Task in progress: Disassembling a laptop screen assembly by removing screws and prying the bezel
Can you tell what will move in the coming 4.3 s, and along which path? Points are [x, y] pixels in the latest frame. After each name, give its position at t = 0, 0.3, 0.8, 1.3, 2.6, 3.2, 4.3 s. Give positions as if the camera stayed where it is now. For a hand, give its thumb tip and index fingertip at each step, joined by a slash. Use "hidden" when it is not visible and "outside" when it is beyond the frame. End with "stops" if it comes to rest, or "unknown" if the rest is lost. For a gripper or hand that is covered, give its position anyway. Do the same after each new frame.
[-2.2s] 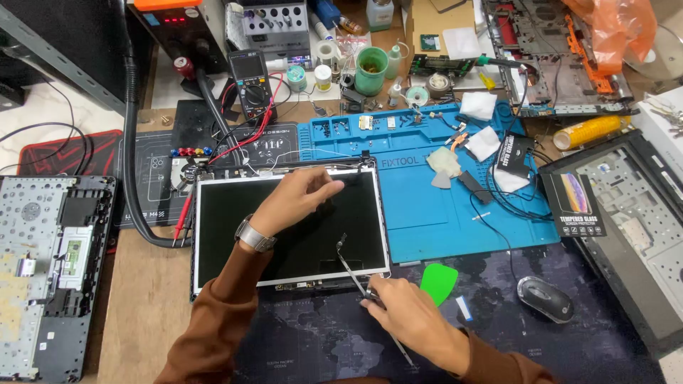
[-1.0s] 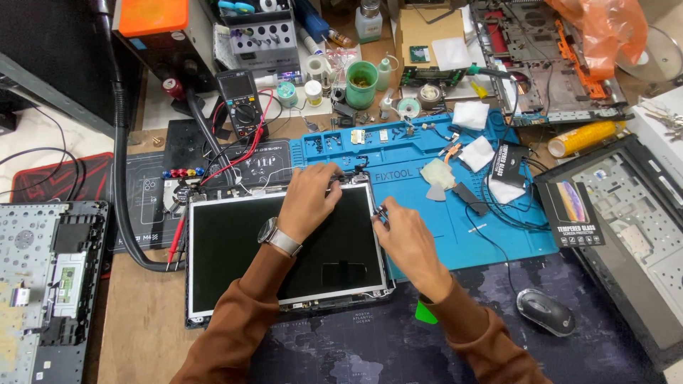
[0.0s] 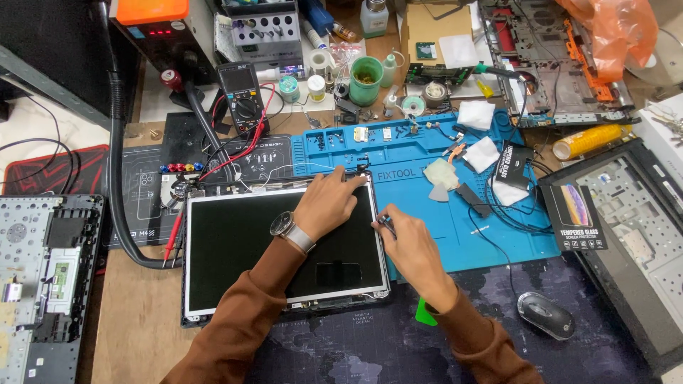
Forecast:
laptop screen assembly: [285, 249] [285, 249] [285, 249] [285, 249] [284, 232] stops
precision screwdriver: [385, 224] [392, 226] [391, 226] [400, 236] [411, 198] [445, 202] [409, 228]
thin grey metal pry pick: [439, 193] [439, 193] [439, 193] [439, 193] hidden [433, 199] [396, 230]
left hand: [350, 194]/[363, 179] [349, 194]/[362, 180] [351, 192]/[363, 183] [378, 316]/[376, 261] [377, 262]/[380, 244] [379, 265]/[383, 261] [382, 263]/[383, 259]
right hand: [376, 224]/[379, 224] [380, 228]/[380, 226] [379, 231]/[383, 226] [380, 239]/[383, 234] [401, 197]/[395, 190] [429, 205]/[427, 199] [393, 229]/[404, 242]

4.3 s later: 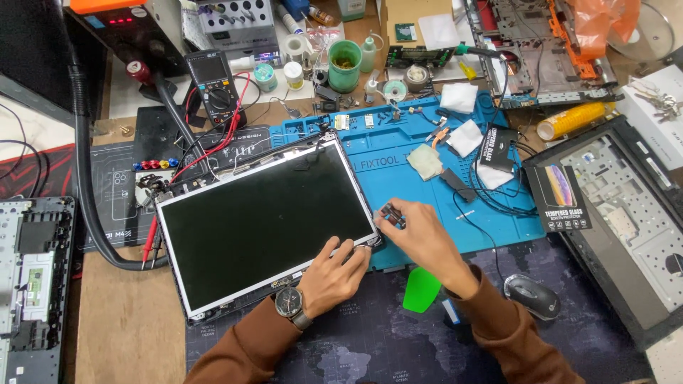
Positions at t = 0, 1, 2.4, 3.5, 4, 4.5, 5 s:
precision screwdriver: [393, 215] [397, 216] [396, 212] [403, 199] [402, 217] [398, 221] [392, 224]
right hand: [376, 217]/[388, 229] [379, 217]/[387, 228] [379, 210]/[386, 223] [381, 202]/[387, 213] [383, 217]/[390, 229] [381, 220]/[394, 234] [377, 222]/[394, 238]

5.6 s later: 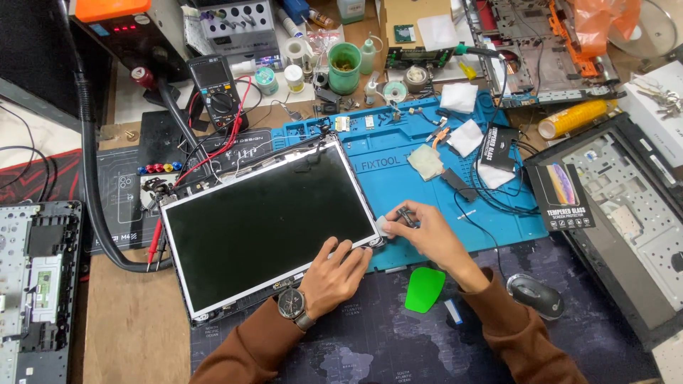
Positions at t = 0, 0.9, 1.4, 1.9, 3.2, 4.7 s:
precision screwdriver: [408, 218] [408, 200] [374, 128] stops
thin grey metal pry pick: [383, 226] [375, 254] stops
left hand: [365, 253]/[368, 249] [359, 273]/[361, 270] [363, 282]/[350, 278] [303, 128]/[311, 126] [300, 131]/[308, 135] [303, 130]/[310, 135]
right hand: [383, 224]/[386, 222] [396, 202]/[399, 219] [361, 137]/[361, 119] [364, 131]/[363, 121] stops

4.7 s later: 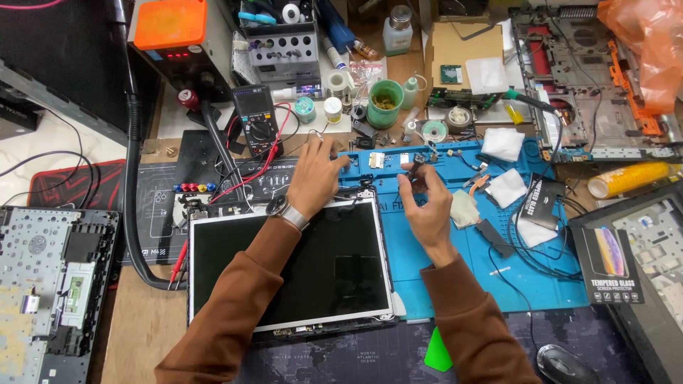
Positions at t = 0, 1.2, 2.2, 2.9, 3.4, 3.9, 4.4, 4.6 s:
precision screwdriver: [414, 171] [414, 171] [420, 168] [432, 168] stops
left hand: [337, 164]/[343, 169] [335, 169]/[351, 169] [325, 160]/[341, 157] [319, 157]/[333, 159] [310, 160]/[320, 165] [317, 162]/[329, 161] [334, 166]/[345, 167] [332, 161]/[341, 164]
right hand: [403, 175]/[404, 167] [403, 175]/[403, 168] [418, 169]/[414, 156] [429, 165]/[429, 156] [425, 166]/[426, 156] stops

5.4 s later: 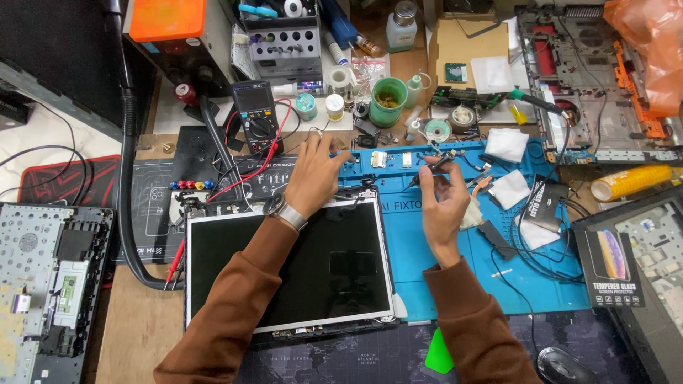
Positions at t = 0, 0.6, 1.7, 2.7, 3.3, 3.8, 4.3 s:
precision screwdriver: [431, 170] [433, 169] [433, 169] [432, 171] [358, 143] [363, 142] [371, 138]
left hand: [335, 163]/[346, 163] [331, 163]/[348, 160] [333, 166]/[352, 162] [332, 172]/[351, 160] [315, 167]/[328, 152] [323, 166]/[337, 157] [337, 164]/[341, 155]
right hand: [427, 167]/[427, 159] [428, 168]/[428, 159] [428, 168]/[429, 159] [428, 168]/[429, 159] [346, 153]/[344, 139] [354, 150]/[352, 138] [362, 144]/[363, 132]

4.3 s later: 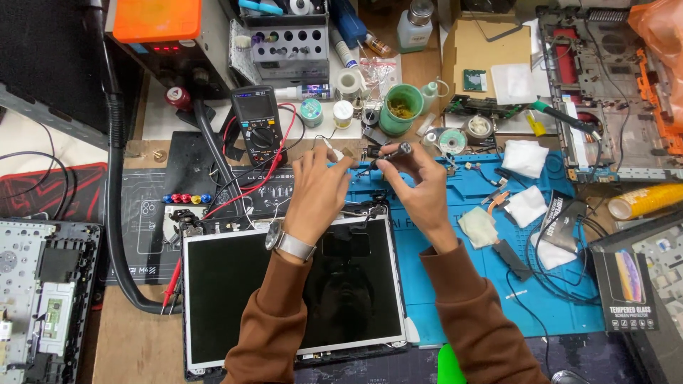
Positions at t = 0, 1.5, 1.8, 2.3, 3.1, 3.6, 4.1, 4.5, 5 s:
precision screwdriver: [388, 156] [422, 146] [492, 160] [560, 241] [442, 215] [399, 156] [410, 150] stops
left hand: [347, 178]/[351, 168] [286, 183]/[312, 178] [330, 226]/[353, 222] [393, 258]/[397, 252] [308, 193]/[307, 193] [320, 178]/[329, 176] [322, 184]/[333, 180] [329, 186]/[338, 186] [320, 181]/[331, 183]
right hand: [378, 163]/[379, 149] [404, 154]/[407, 139] [484, 158]/[486, 149] [551, 239]/[551, 224] [438, 218]/[432, 205] [393, 158]/[393, 147] [403, 151]/[403, 140] [409, 150]/[409, 138] [410, 149]/[409, 138]

